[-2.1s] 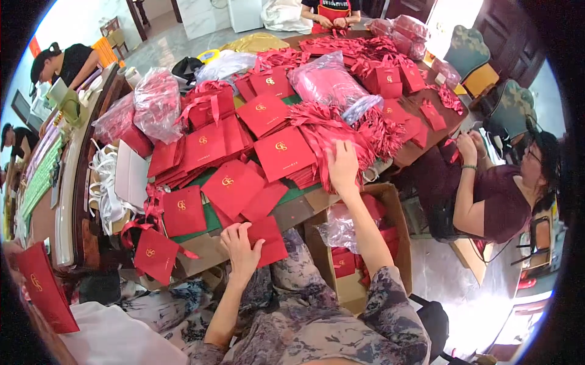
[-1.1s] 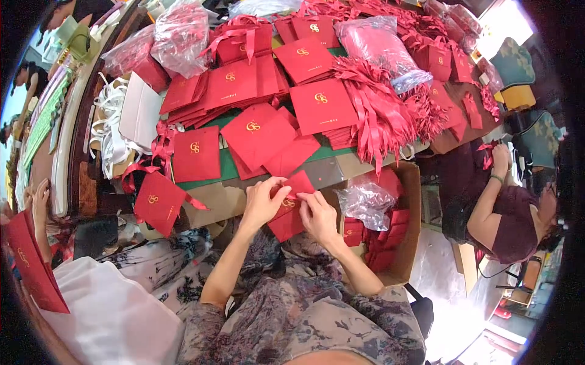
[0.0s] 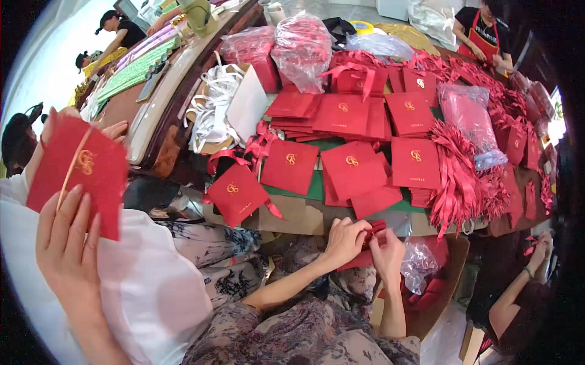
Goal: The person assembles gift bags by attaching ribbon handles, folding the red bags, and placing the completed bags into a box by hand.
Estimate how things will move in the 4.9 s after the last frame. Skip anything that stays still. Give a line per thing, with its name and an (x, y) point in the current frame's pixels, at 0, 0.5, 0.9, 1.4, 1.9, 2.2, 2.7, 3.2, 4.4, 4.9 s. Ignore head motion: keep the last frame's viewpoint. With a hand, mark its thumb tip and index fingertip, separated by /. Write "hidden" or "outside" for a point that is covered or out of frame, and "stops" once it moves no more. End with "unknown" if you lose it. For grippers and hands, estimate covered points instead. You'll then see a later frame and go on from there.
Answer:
red paper gift bag with gold logo: (363, 246) (361, 246) (364, 249) (372, 252) (366, 254) (368, 245) (359, 246) (362, 245) (372, 243) (376, 243)
red satin ribbon handle: hidden hidden hidden (380, 253) (377, 253) (375, 237) (364, 241) (378, 224) (382, 217) (381, 218)
left hand: (364, 232)/(367, 228) (360, 235)/(364, 228) (363, 236)/(367, 230) (373, 245)/(375, 243) (371, 243)/(373, 240) (368, 230)/(367, 226) (354, 229)/(360, 220) (369, 229)/(375, 220) (353, 226)/(353, 222) (356, 229)/(355, 224)
right hand: (374, 237)/(378, 237) (372, 237)/(376, 236) (374, 235)/(380, 234) (384, 237)/(381, 231) (377, 236)/(378, 232) (402, 201)/(401, 200) (376, 251)/(372, 262) (378, 237)/(380, 232) (361, 235)/(365, 237) (357, 234)/(363, 238)

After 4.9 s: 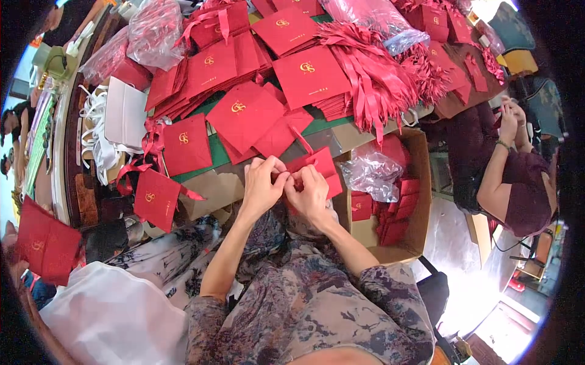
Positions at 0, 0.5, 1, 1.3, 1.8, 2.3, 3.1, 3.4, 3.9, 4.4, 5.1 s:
red paper gift bag with gold logo: (314, 178) (305, 184) (306, 190) (308, 189) (311, 189) (306, 172) (248, 171) (267, 161) (280, 165) (294, 180) (296, 185)
red satin ribbon handle: (306, 150) (300, 150) (302, 179) (305, 177) (309, 177) (314, 162) (264, 126) (278, 117) (292, 122) (289, 134) (297, 132)
red satin ribbon handle: hidden hidden hidden hidden hidden hidden hidden (373, 125) (321, 136) (341, 141) (336, 142)
left hand: (284, 173)/(280, 169) (292, 178)/(288, 173) (297, 175)/(292, 171) (297, 163)/(288, 162) (294, 157)/(290, 159) (299, 164)/(279, 141) (248, 185)/(236, 180) (284, 191)/(285, 174) (291, 155)/(288, 128) (291, 161)/(283, 149) (302, 169)/(296, 159)
right hand: (289, 178)/(296, 179) (310, 165)/(310, 155) (301, 158)/(300, 157) (306, 141)/(308, 139) (302, 151)/(303, 148) (317, 132)/(313, 134) (383, 127)/(389, 125) (375, 138)/(382, 133) (329, 169)/(324, 157) (300, 173)/(305, 168) (312, 168)/(308, 156)

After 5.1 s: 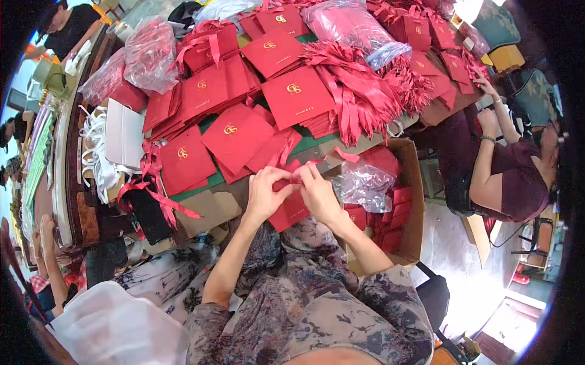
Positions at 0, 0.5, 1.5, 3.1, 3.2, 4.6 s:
red satin ribbon handle: (287, 151) (292, 155) (293, 162) (294, 162) (293, 162) (299, 162)
red satin ribbon handle: (324, 158) (330, 162) (320, 170) (306, 198) (306, 198) (285, 173)
left hand: (294, 185)/(287, 176) (295, 185)/(291, 178) (288, 190)/(290, 183) (279, 188)/(272, 181) (277, 190)/(270, 183) (269, 193)/(268, 188)
right hand: (303, 184)/(299, 173) (304, 182)/(302, 176) (295, 190)/(300, 185) (335, 189)/(338, 200) (330, 192)/(333, 203) (282, 200)/(285, 196)

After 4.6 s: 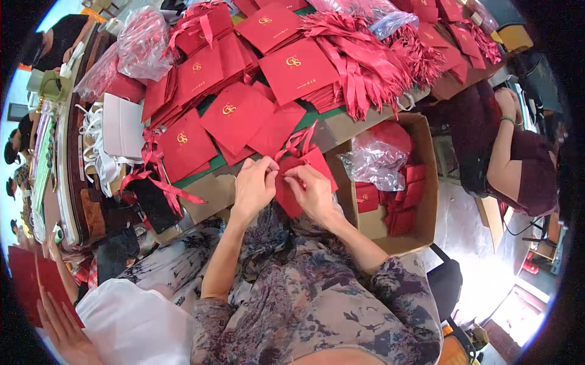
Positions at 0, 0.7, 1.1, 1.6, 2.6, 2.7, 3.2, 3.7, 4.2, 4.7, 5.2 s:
red paper gift bag with gold logo: (305, 181) (307, 175) (305, 182) (313, 184) (306, 181) (305, 181) (310, 163) (274, 32) outside stops
red satin ribbon handle: (303, 139) (302, 135) (316, 132) hidden hidden hidden (312, 113) hidden hidden hidden hidden
red satin ribbon handle: (289, 151) (289, 150) (301, 174) (298, 162) (301, 157) (303, 158) (325, 112) hidden hidden hidden hidden
red satin ribbon handle: hidden hidden hidden hidden hidden hidden hidden hidden hidden (378, 91) (333, 125)
left hand: (274, 173)/(272, 168) (279, 174)/(278, 167) (293, 177)/(292, 173) (294, 168)/(286, 160) (294, 146)/(291, 145) (296, 149)/(290, 142) (300, 172)/(281, 149) (245, 33)/(243, 25) outside (290, 89)/(289, 70) (330, 145)/(329, 136)
right hand: (288, 180)/(290, 175) (286, 175)/(289, 169) (296, 163)/(297, 160) (295, 144)/(296, 145) (300, 141)/(297, 137) (302, 140)/(299, 138) (326, 87)/(324, 88) (376, 100)/(375, 95) (382, 87)/(385, 85) (376, 97)/(379, 94) (337, 137)/(335, 133)

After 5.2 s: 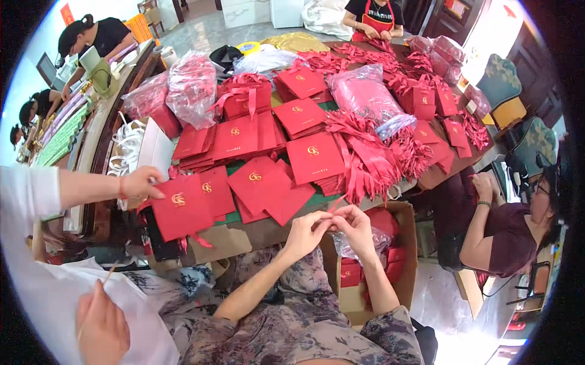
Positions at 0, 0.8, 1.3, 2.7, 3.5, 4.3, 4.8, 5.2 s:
red paper gift bag with gold logo: (259, 184) (258, 190) (290, 230) (307, 237) (302, 238) (301, 239) (304, 238) (310, 238)
red satin ribbon handle: (335, 206) (313, 225) (308, 213) (321, 230) (317, 227) (311, 201) (310, 204) (315, 207)
left hand: (330, 222)/(330, 215) (292, 212)/(282, 191) (291, 212)/(292, 199) (301, 222)/(305, 218) (300, 222)/(302, 219) (299, 223)/(289, 219) (287, 234)/(288, 228) (289, 229)/(291, 227)
right hand: (336, 216)/(334, 213) (323, 228)/(320, 223) (306, 214)/(306, 209) (320, 213)/(320, 210) (325, 189)/(325, 187) (315, 222)/(317, 219) (306, 230)/(309, 225) (301, 241)/(302, 236)

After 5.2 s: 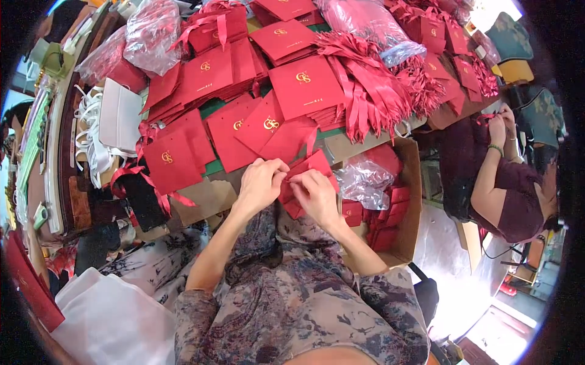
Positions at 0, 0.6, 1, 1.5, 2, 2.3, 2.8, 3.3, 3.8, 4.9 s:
red paper gift bag with gold logo: (306, 183) (307, 187) (307, 190) (309, 185) (308, 190) (313, 192) (309, 193) (312, 193) (315, 193) (256, 162)
red satin ribbon handle: (311, 146) (322, 155) (324, 158) (317, 152) (305, 193) (306, 194) (301, 183) (311, 181) (311, 171) (260, 122)
left hand: (282, 174)/(283, 170) (287, 181)/(292, 175) (288, 184)/(295, 177) (283, 182)/(285, 171) (294, 183)/(294, 177) (295, 181)/(292, 175) (293, 173)/(284, 166) (297, 168)/(290, 167) (308, 162)/(304, 157) (248, 187)/(233, 169)
right hand: (296, 187)/(297, 181) (294, 186)/(301, 183) (295, 187)/(303, 186) (292, 181)/(297, 179) (303, 168)/(309, 164) (302, 178)/(301, 174) (295, 165)/(296, 161) (342, 144)/(350, 151) (318, 153)/(318, 149) (368, 132)/(372, 126)

